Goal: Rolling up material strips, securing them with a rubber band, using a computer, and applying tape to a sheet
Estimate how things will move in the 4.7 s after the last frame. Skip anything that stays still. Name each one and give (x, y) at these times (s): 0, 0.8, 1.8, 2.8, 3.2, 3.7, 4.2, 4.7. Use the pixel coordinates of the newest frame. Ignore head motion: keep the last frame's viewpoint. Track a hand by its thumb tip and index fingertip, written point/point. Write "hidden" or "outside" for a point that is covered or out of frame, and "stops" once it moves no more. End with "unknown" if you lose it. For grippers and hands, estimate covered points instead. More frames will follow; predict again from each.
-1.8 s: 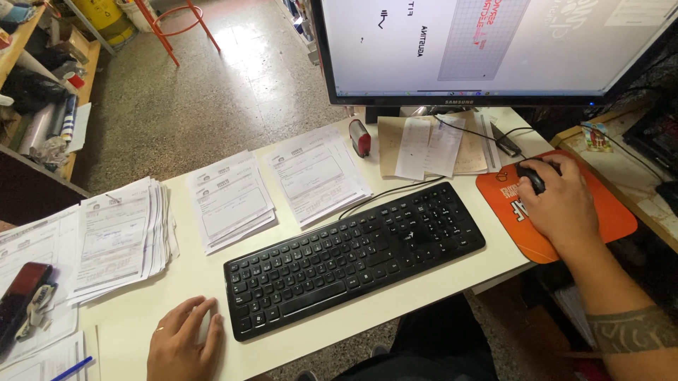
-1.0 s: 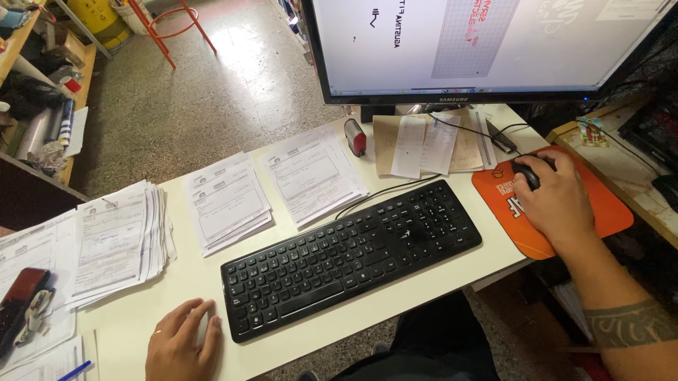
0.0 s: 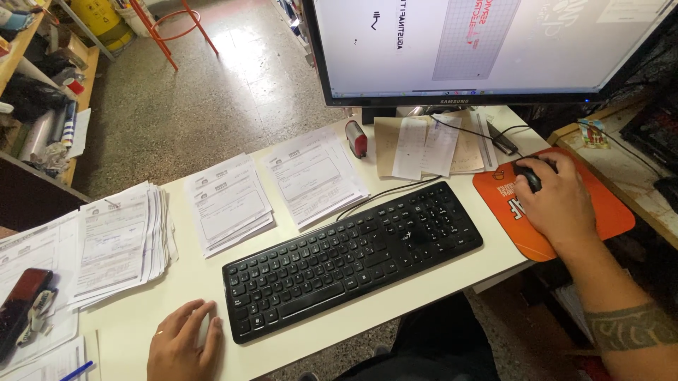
right hand: (521, 180)/(522, 162) (522, 181)/(524, 161) (521, 179)/(523, 161) (521, 181)/(521, 164) (520, 183)/(522, 162) (417, 270)/(407, 250) (422, 273)/(407, 261) (454, 241)/(450, 220)

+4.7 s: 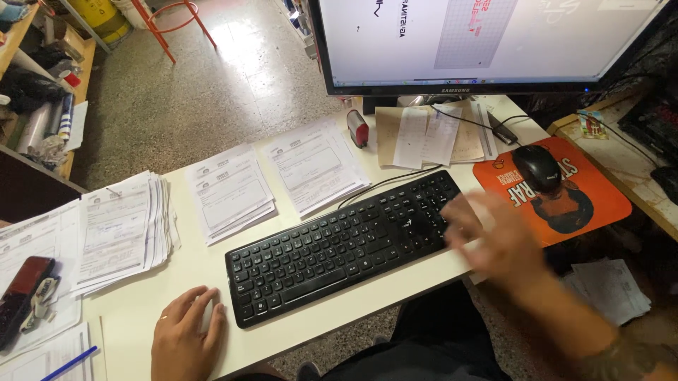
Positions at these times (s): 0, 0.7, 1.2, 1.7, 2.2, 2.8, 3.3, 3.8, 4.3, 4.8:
black computer mouse: (537, 167) (525, 164) (525, 166) (525, 159) (528, 167) stops
left hand: (219, 307)/(214, 291) (217, 306)/(213, 291) (214, 306)/(210, 289) (315, 316)/(280, 283) (345, 305)/(294, 264) (342, 302)/(297, 265) (261, 294)/(238, 277) (264, 294)/(248, 278) stops
right hand: (454, 228)/(450, 208) (517, 166)/(519, 148) (517, 168)/(518, 150) (511, 163)/(535, 129) (512, 168)/(535, 134) (513, 170)/(531, 140) (518, 169)/(522, 149) stops

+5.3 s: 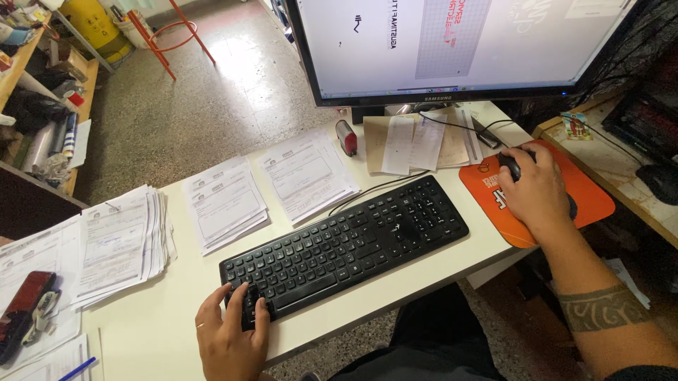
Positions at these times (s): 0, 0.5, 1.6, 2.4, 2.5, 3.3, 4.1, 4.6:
left hand: (258, 300)/(244, 285) (258, 300)/(245, 285) (259, 300)/(245, 284) (259, 300)/(246, 284) (259, 300)/(246, 284) (259, 300)/(246, 284) (315, 310)/(280, 282) (333, 307)/(290, 273)
right hand: (505, 170)/(507, 152) (505, 170)/(506, 152) (506, 172)/(505, 154) (507, 170)/(505, 153) (507, 170)/(505, 153) (507, 171)/(505, 151) (496, 169)/(511, 136) (500, 173)/(512, 142)

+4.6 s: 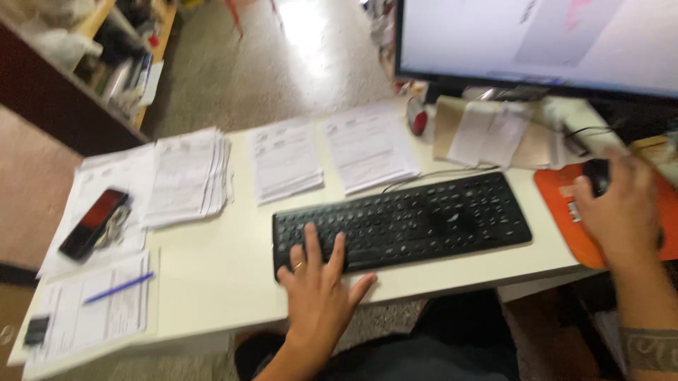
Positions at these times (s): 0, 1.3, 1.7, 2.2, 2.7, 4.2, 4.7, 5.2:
left hand: (374, 276)/(339, 235) (281, 255)/(267, 241) (281, 254)/(270, 242) stops
right hand: (583, 179)/(608, 148) (590, 177)/(601, 157) (592, 179)/(599, 158) (591, 180)/(598, 160) (594, 179)/(599, 160) (593, 178)/(600, 158) (592, 178)/(598, 158) (588, 179)/(615, 143)

